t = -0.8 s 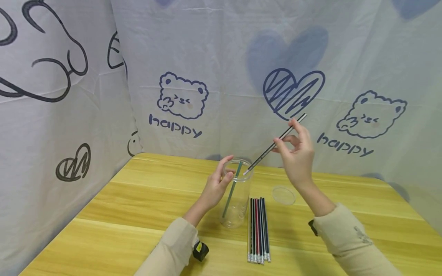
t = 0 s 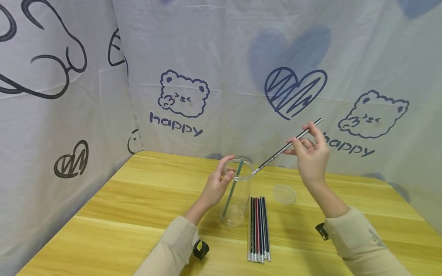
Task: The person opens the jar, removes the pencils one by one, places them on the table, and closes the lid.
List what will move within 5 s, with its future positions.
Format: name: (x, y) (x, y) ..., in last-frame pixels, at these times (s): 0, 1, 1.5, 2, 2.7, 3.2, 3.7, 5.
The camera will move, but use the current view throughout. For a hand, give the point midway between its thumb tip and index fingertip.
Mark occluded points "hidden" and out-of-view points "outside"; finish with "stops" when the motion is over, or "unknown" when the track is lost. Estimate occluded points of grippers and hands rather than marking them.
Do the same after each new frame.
black and silver striped pencil: (287, 146) (281, 170) (276, 186) (274, 203) (272, 222) (272, 227) (270, 230) (271, 231)
right hand: (295, 130) (285, 152) (277, 164) (271, 180) (267, 196) (266, 203) (264, 209) (262, 194)

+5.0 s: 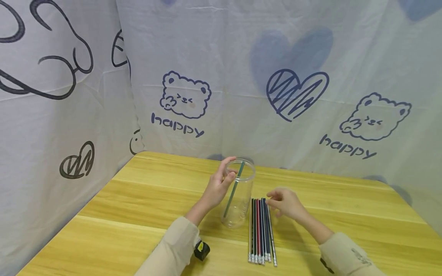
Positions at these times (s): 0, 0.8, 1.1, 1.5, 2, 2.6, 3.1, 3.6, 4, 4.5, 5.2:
teal pencil: (233, 192) (233, 192) (233, 192) (233, 192) (233, 192) (233, 192) (234, 191) (234, 192) (234, 191) (235, 187) (243, 178)
right hand: (263, 196) (264, 178) (262, 172) (255, 166) (246, 160) (239, 160) (238, 161) (240, 164) (240, 166) (241, 165) (247, 154)

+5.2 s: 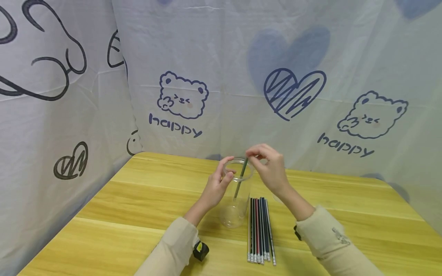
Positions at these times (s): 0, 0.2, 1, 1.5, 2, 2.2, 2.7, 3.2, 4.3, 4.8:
teal pencil: (241, 178) (245, 176) (252, 165) (257, 158) (264, 152) (267, 151) (282, 146) (291, 153) (284, 199) (280, 216)
right hand: (245, 154) (247, 150) (256, 145) (264, 140) (271, 140) (274, 138) (288, 133) (297, 136) (279, 179) (274, 194)

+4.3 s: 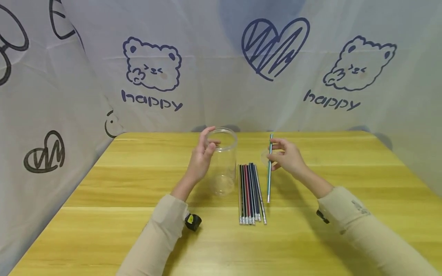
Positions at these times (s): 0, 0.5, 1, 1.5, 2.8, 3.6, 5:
teal pencil: (270, 167) (268, 183) (266, 187) (265, 190) (262, 193) stops
left hand: (213, 135) (214, 135) (214, 134) (213, 134) (222, 143) (224, 153) (224, 156)
right hand: (265, 147) (261, 163) (258, 167) (257, 171) (256, 173) (263, 163) (269, 160)

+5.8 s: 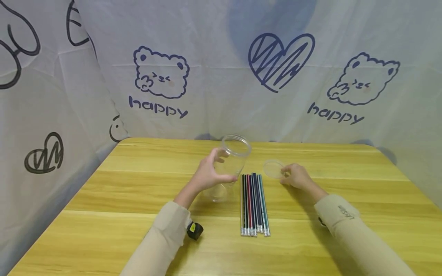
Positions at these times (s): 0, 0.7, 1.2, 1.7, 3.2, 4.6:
clear plastic lid: (275, 169) (278, 173) (277, 170) (280, 159) (255, 140) (252, 148)
right hand: (276, 174) (277, 180) (274, 168) (278, 157) (249, 139) (240, 145)

